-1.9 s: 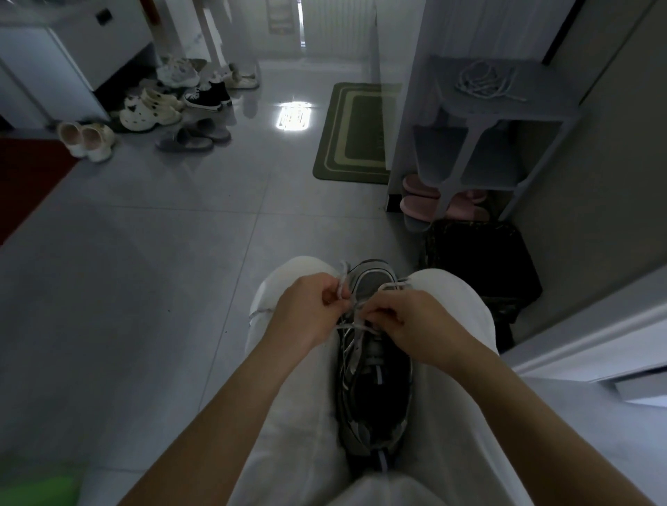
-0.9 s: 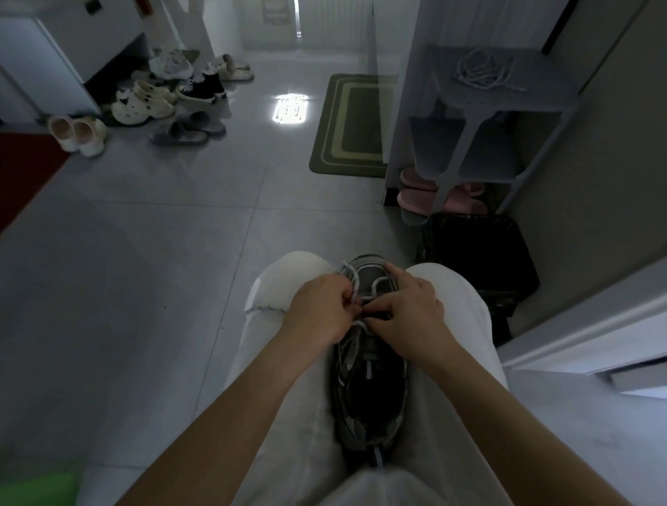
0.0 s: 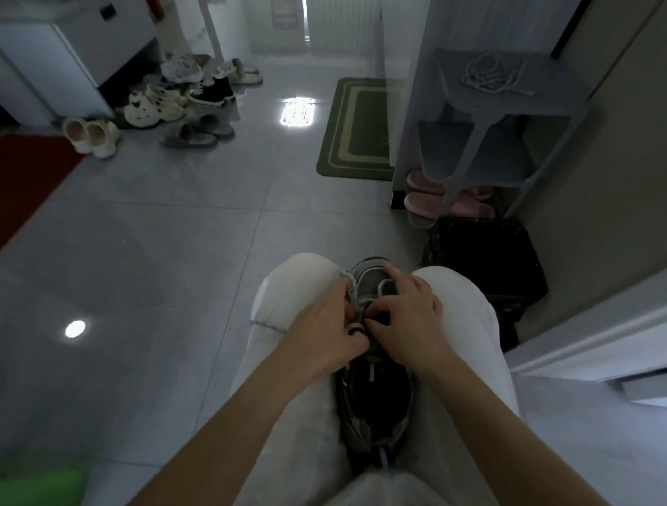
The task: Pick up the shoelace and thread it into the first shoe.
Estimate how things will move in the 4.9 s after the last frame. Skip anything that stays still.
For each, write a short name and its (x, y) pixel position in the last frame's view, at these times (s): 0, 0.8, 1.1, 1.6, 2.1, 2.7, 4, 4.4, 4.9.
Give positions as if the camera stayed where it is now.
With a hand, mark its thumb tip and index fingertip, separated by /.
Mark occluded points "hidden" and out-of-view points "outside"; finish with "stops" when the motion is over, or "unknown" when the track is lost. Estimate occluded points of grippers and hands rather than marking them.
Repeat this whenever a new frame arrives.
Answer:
gray speckled shoelace: (357, 310) (360, 305) (358, 302) (355, 310) (383, 307) (391, 312) (391, 312) (386, 313) (321, 330)
gray and black sneaker: (375, 360) (377, 356) (378, 356) (381, 359) (390, 358) (383, 356) (387, 355) (383, 355) (384, 376)
left hand: (365, 332)/(363, 278) (372, 329)/(369, 293) (340, 216)/(334, 201) (268, 244)/(278, 244) (389, 341)/(369, 288) (372, 332)/(337, 281) (368, 335)/(366, 303) (364, 335)/(369, 301) (459, 313)/(448, 310)
right hand: (362, 319)/(359, 315) (364, 303)/(364, 300) (376, 309)/(386, 314) (391, 304)/(387, 300) (414, 311)/(416, 319) (631, 297)/(637, 304) (572, 317)/(563, 333) (607, 316)/(591, 322) (453, 300)/(463, 308)

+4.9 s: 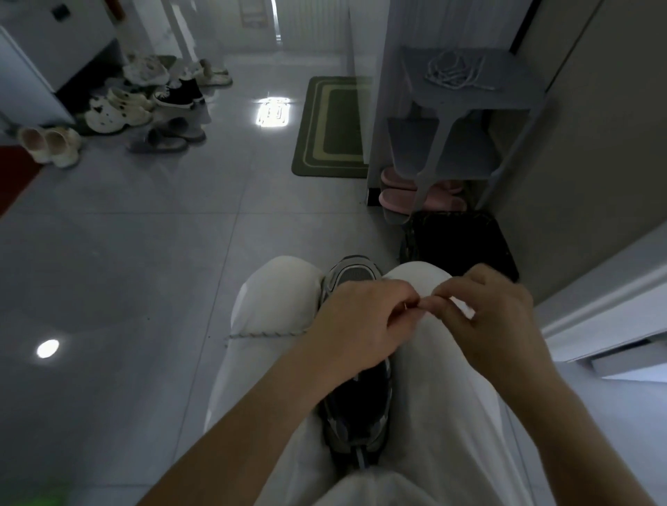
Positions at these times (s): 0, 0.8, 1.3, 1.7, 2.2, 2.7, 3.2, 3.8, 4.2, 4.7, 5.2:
gray speckled shoelace: (292, 334) (377, 311) (371, 310) (371, 309) (368, 308) (368, 305) (361, 312) (357, 314) (368, 307) (354, 312) (370, 307)
gray and black sneaker: (356, 376) (368, 365) (366, 365) (366, 364) (365, 363) (364, 361) (355, 356) (355, 357) (360, 356) (356, 355) (363, 359)
left hand: (426, 308)/(417, 305) (369, 326)/(369, 328) (374, 337)/(370, 319) (370, 339)/(368, 323) (374, 334)/(371, 318) (369, 328)/(371, 315) (325, 316)/(326, 314) (333, 312)/(336, 296) (363, 325)/(361, 326) (316, 312)/(320, 302) (357, 329)/(358, 329)
right hand: (420, 295)/(432, 302) (466, 253)/(456, 249) (387, 329)/(385, 322) (395, 323)/(387, 317) (388, 318)/(387, 320) (375, 321)/(376, 322) (376, 328)/(387, 284) (376, 353)/(381, 315) (383, 344)/(402, 295) (399, 329)/(389, 291) (385, 327)/(390, 330)

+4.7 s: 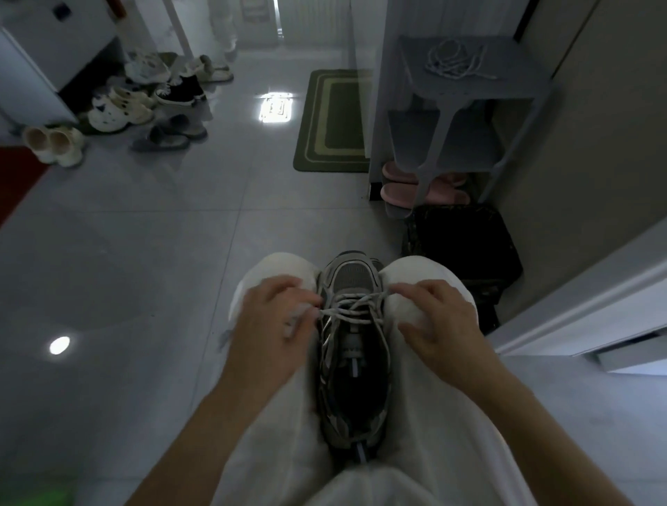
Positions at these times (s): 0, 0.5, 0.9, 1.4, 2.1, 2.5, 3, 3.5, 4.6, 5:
gray speckled shoelace: (351, 308) (369, 303) (362, 305) (344, 313) (366, 303) (360, 306) (352, 311) (350, 315) (341, 305) (327, 304)
left hand: (313, 309)/(317, 298) (355, 325)/(356, 325) (348, 321)/(343, 322) (294, 328)/(295, 329) (368, 320)/(366, 321) (348, 318)/(349, 321) (337, 331)/(329, 337) (335, 314)/(328, 315) (239, 285)/(246, 295) (311, 298)/(315, 296)
right hand: (398, 325)/(387, 287) (384, 323)/(389, 326) (373, 347)/(394, 271) (370, 340)/(381, 307) (379, 308)/(378, 310) (342, 353)/(367, 327) (386, 339)/(406, 351) (364, 319)/(369, 318) (351, 116)/(335, 126) (324, 238)/(323, 237)

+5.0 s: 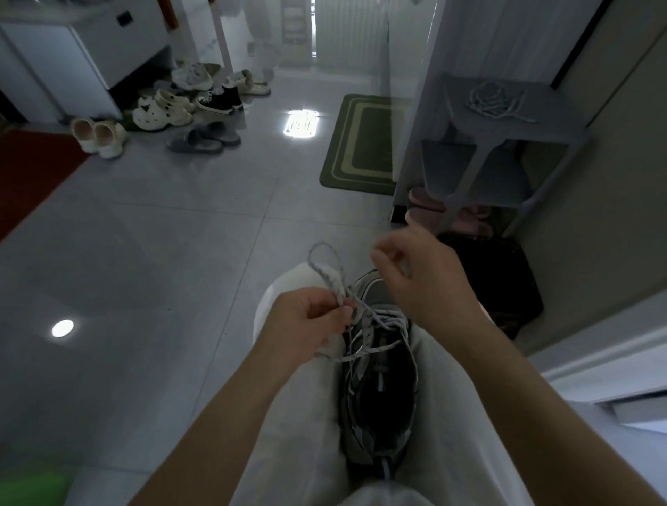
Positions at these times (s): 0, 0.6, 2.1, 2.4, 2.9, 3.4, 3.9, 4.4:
gray speckled shoelace: (365, 316) (366, 310) (380, 324) (382, 327) (361, 321) (369, 320) (379, 325) (361, 319)
left hand: (350, 309)/(355, 307) (361, 325)/(355, 320) (364, 350)/(356, 313) (369, 352)/(365, 313) (362, 349)/(366, 310) (364, 347)/(357, 308) (367, 345)/(363, 314) (368, 348)/(355, 324)
right hand: (371, 253)/(368, 252) (374, 331)/(371, 326) (419, 336)/(424, 340) (455, 345)/(470, 349) (361, 329)/(366, 319) (383, 340)/(396, 345) (466, 336)/(476, 329) (366, 342)/(372, 340)

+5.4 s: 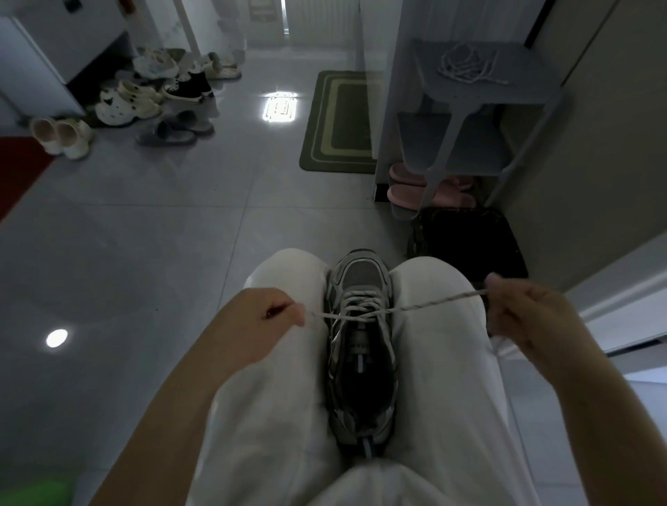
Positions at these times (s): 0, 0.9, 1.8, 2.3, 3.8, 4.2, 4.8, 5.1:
gray speckled shoelace: (363, 310) (390, 311) (383, 308) (383, 306) (385, 304) (368, 313) stops
gray and black sneaker: (362, 349) (362, 349) (374, 358) (374, 357) (381, 357) (366, 349) stops
left hand: (300, 304)/(301, 323) (379, 312)/(394, 317) (381, 335)/(383, 325) (386, 328)/(385, 318) (385, 336)/(382, 335) (327, 332)/(322, 336) (324, 342)/(325, 313) (338, 325)/(333, 336)
right hand: (484, 275)/(505, 311) (468, 264)/(478, 236) (399, 319)/(398, 320) (393, 322)/(396, 326) (389, 348)/(396, 307) (394, 346)/(410, 280) (389, 343)/(392, 292) (392, 343)/(396, 293)

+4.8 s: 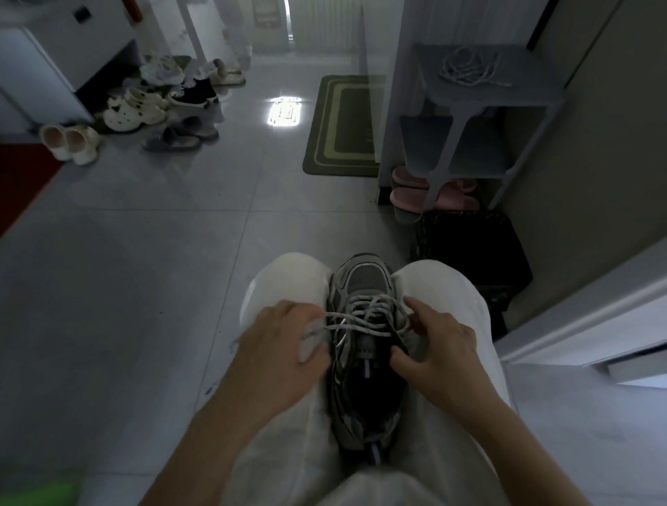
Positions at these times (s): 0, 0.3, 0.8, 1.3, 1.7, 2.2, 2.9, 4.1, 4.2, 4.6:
gray speckled shoelace: (365, 317) (365, 317) (360, 319) (348, 309) (359, 312) (362, 307) (365, 304) (352, 305) (352, 306) (356, 310)
left hand: (324, 346)/(326, 317) (339, 329)/(333, 340) (283, 349)/(282, 366) (343, 295)/(343, 297) (272, 294)/(272, 291) (260, 298)/(263, 295) (309, 287)/(316, 291) (345, 316)/(347, 311) (347, 315)/(349, 312) (355, 323)/(352, 328)
right hand: (390, 348)/(393, 296) (392, 347)/(398, 296) (395, 347)/(385, 307) (334, 306)/(342, 310) (346, 212)/(350, 238) (357, 134)/(354, 162) (346, 139)/(336, 171) (354, 344)/(350, 335) stops

